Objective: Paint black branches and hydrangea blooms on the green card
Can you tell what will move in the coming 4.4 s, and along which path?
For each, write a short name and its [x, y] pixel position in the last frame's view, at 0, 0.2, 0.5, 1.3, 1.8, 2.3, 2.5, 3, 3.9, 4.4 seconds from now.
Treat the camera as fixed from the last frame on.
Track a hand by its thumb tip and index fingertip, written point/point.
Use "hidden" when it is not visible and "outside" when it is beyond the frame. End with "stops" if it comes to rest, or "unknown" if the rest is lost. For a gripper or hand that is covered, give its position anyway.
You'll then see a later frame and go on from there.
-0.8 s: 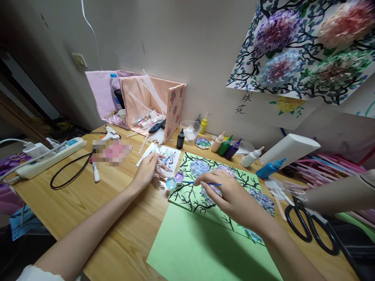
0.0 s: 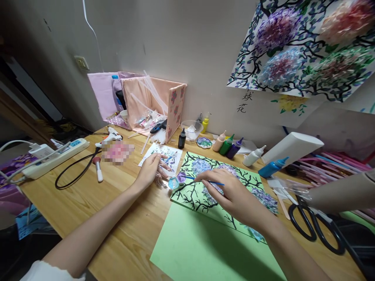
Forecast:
right hand: [205, 181]/[199, 186] [206, 181]/[200, 185] [206, 180]/[199, 183] [209, 179]/[200, 181] [208, 180]/[199, 184] [207, 181]/[200, 186] [206, 179]/[199, 183] [207, 178]/[200, 183] [209, 174]/[199, 176] [210, 179]/[202, 180]

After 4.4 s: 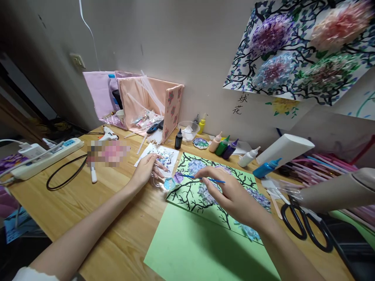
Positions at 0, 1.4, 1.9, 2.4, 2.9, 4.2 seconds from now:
right hand: [205, 179]/[197, 181] [207, 182]/[198, 184] [204, 179]/[196, 183] [206, 184]/[195, 184] [208, 187]/[200, 189] [206, 179]/[197, 181]

